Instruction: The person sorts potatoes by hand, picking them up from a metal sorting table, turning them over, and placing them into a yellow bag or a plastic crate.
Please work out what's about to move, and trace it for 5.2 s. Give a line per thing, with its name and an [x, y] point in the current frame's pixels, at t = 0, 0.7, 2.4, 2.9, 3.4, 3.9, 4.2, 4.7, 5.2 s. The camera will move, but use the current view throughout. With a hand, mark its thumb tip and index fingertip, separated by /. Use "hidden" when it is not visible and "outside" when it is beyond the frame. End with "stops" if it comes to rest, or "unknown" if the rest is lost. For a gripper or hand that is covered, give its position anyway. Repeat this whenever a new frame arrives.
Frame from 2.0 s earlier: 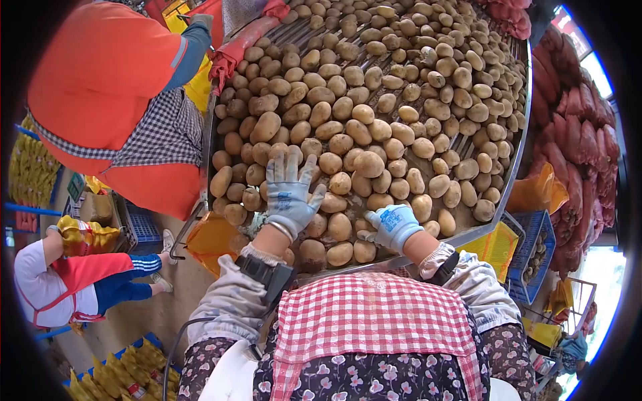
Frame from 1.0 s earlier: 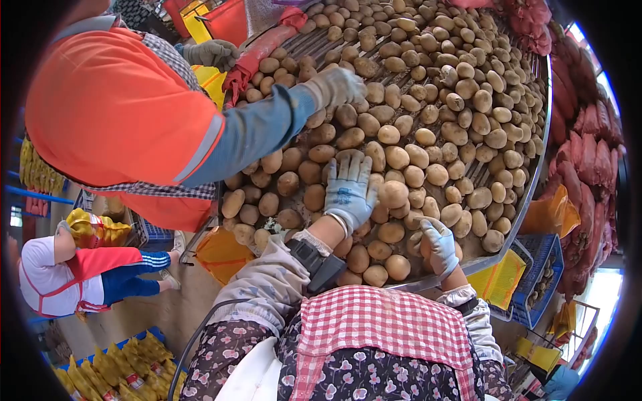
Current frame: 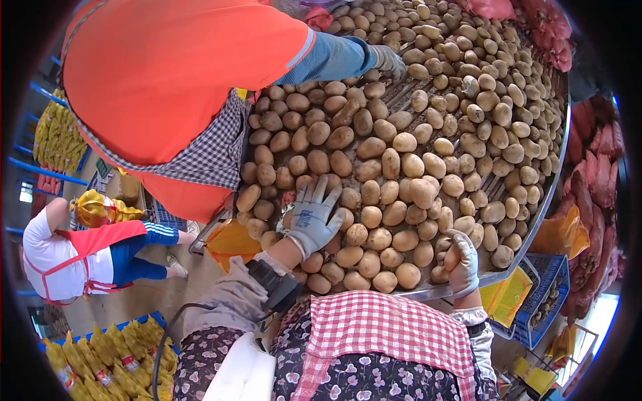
small brown potato: [452, 258] [420, 238] [500, 391] hidden hidden hidden hidden hidden hidden
large round potato: [422, 192] [422, 192] [422, 192] [422, 192] [434, 193] [478, 238] [472, 238] [530, 276] hidden
left hand: [339, 208]/[334, 181] [309, 185]/[291, 163] [344, 234]/[340, 206] [352, 192]/[339, 163] [350, 256]/[339, 222] [387, 252]/[390, 217] [391, 227]/[393, 196] [396, 250]/[401, 214] [356, 232]/[348, 204]
right hand: [458, 237]/[448, 232] [429, 200]/[399, 205] [503, 392]/[503, 386] [514, 280]/[529, 269] [448, 187]/[428, 173] [472, 235]/[477, 223] [487, 229]/[470, 218] [543, 266]/[534, 263] [451, 261]/[463, 241]

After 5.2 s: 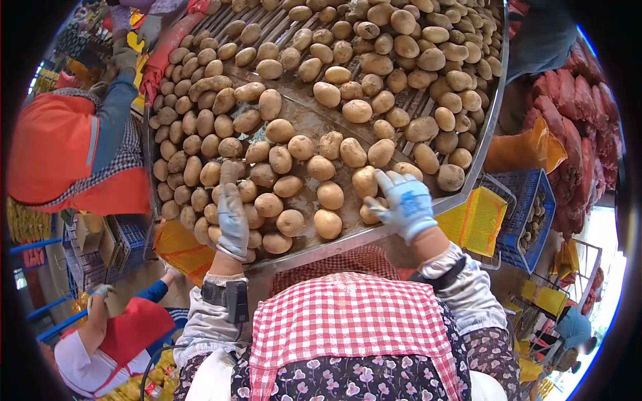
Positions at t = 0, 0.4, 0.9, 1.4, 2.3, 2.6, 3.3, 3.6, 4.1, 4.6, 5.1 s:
oval tan potato: [366, 182] [357, 174] [485, 193] hidden hidden hidden hidden hidden hidden hidden hidden
left hand: [247, 192]/[235, 167] [282, 218]/[265, 184] [313, 194]/[301, 157] [292, 156]/[269, 123] [214, 93]/[189, 76] [222, 83]/[198, 70] [219, 70]/[196, 64] [249, 133]/[233, 106] [200, 102]/[179, 103] [306, 148]/[298, 115] [222, 106]/[200, 88]
right hand: [374, 196]/[383, 170] [370, 159]/[342, 156] [495, 181]/[485, 175] [445, 158]/[465, 133] [300, 94]/[307, 57] [305, 56]/[312, 29] [406, 67]/[430, 58] [294, 30]/[318, 19] [277, 181]/[269, 147] [367, 38]/[393, 33] [299, 147]/[293, 111]

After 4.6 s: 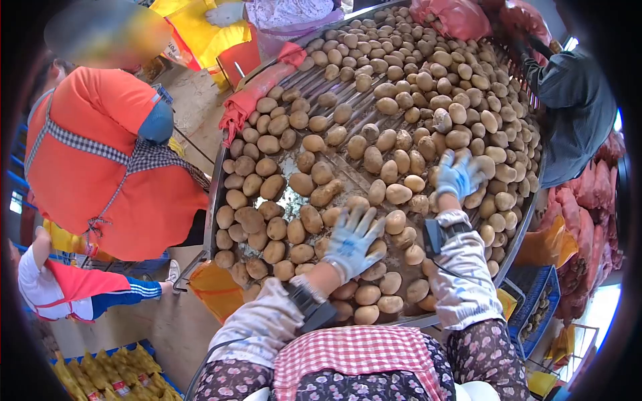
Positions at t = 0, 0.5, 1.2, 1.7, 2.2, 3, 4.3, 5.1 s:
brown potato: hidden hidden [372, 132] [454, 225] [523, 330] hidden hidden hidden
left hand: [381, 248]/[380, 217] [309, 183]/[291, 156] [288, 121]/[276, 108] [331, 243]/[322, 209] [331, 258]/[320, 230] [320, 271]/[305, 241] [374, 243]/[377, 210] [381, 242]/[379, 199]
right hand: [446, 155]/[465, 153] [375, 247]/[378, 213] [372, 139]/[373, 121] [465, 212]/[447, 211] [530, 329]/[525, 325] [395, 287]/[406, 256] [428, 173]/[435, 156] [457, 156]/[448, 156]

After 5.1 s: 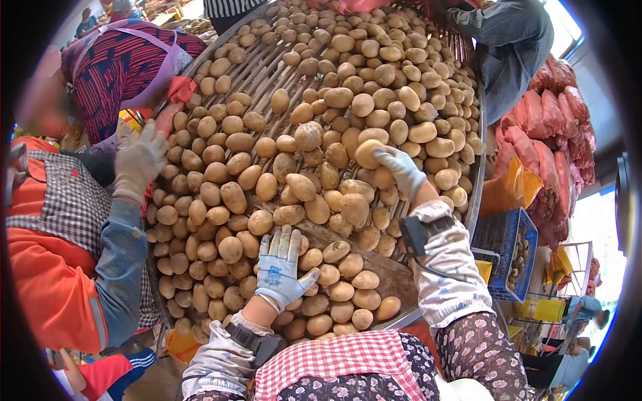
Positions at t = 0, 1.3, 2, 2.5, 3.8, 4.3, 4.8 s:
large oval potato: [354, 209] [379, 264] hidden hidden hidden hidden hidden
handful of pale potatoes: [371, 153] [442, 283] hidden hidden hidden hidden hidden
large tan potato: hidden hidden hidden hidden [302, 229] [307, 233] [396, 266]
pair of large potatoes: hidden hidden hidden hidden [353, 160] [387, 203] [420, 274]
left hand: [315, 272]/[297, 230] [388, 248]/[408, 255] [442, 267]/[445, 241] [355, 309]/[354, 277] [318, 236]/[288, 200] [284, 225]/[307, 214] [307, 279]/[304, 248]
right hand: [375, 153]/[368, 151] [477, 277]/[452, 266] [478, 303]/[483, 295] [371, 192]/[375, 174] [353, 174]/[357, 138] [408, 184]/[368, 187] [443, 259]/[411, 248]

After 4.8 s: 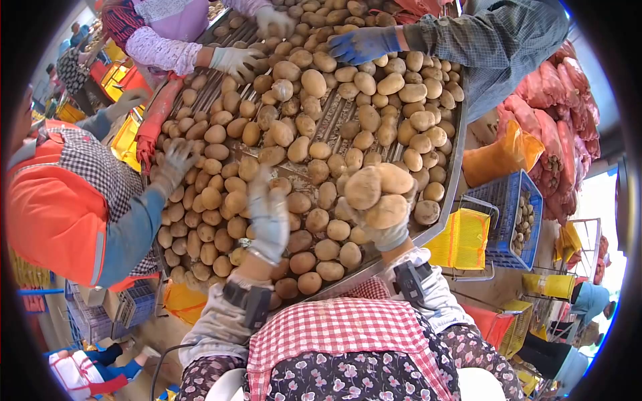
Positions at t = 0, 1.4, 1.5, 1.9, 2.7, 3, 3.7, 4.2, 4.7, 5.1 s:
rough brown potato: hidden hidden hidden hidden hidden hidden hidden [264, 182] [403, 261] hidden
left hand: [273, 194]/[273, 170] [196, 256]/[184, 238] [162, 278]/[160, 262] [248, 293]/[230, 265] [214, 218]/[207, 204] [230, 218]/[221, 197] [251, 275]/[236, 243] [227, 264]/[222, 246] [240, 222]/[230, 197] [271, 243]/[261, 213]
right hand: [413, 181]/[376, 168] [304, 258]/[292, 223] [302, 250]/[294, 214] [272, 292]/[248, 267] [278, 220]/[282, 196] [269, 213]/[272, 190] [311, 236]/[311, 219] [262, 192]/[271, 173] [421, 263]/[407, 256] [482, 229]/[486, 218]

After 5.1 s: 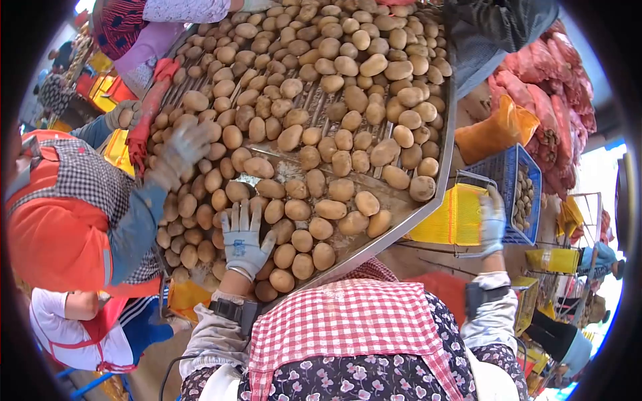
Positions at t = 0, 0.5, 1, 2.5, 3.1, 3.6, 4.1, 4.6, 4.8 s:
large knobbly potato: [384, 152] [379, 158] [373, 165] [433, 201] hidden hidden hidden hidden hidden
round dirt-patched potato: hidden hidden hidden hidden hidden [387, 185] [317, 192] [294, 200] [295, 196]
round tan potato: hidden hidden hidden hidden hidden [427, 168] [427, 168] [384, 157] [386, 182]
left hand: [268, 229]/[255, 201] [289, 258]/[270, 229] [306, 235]/[292, 202] [307, 191]/[296, 164] [306, 185]/[297, 151] [354, 198]/[337, 164] [302, 179]/[307, 170] [269, 189]/[300, 184] [270, 190]/[302, 186]
right hand: [481, 201]/[485, 189] [377, 178]/[366, 153] [382, 138]/[364, 146] [452, 182]/[436, 181] [416, 199]/[422, 171] [401, 165]/[373, 176] [353, 191]/[359, 174] [400, 163]/[398, 146] [390, 164]/[375, 166]

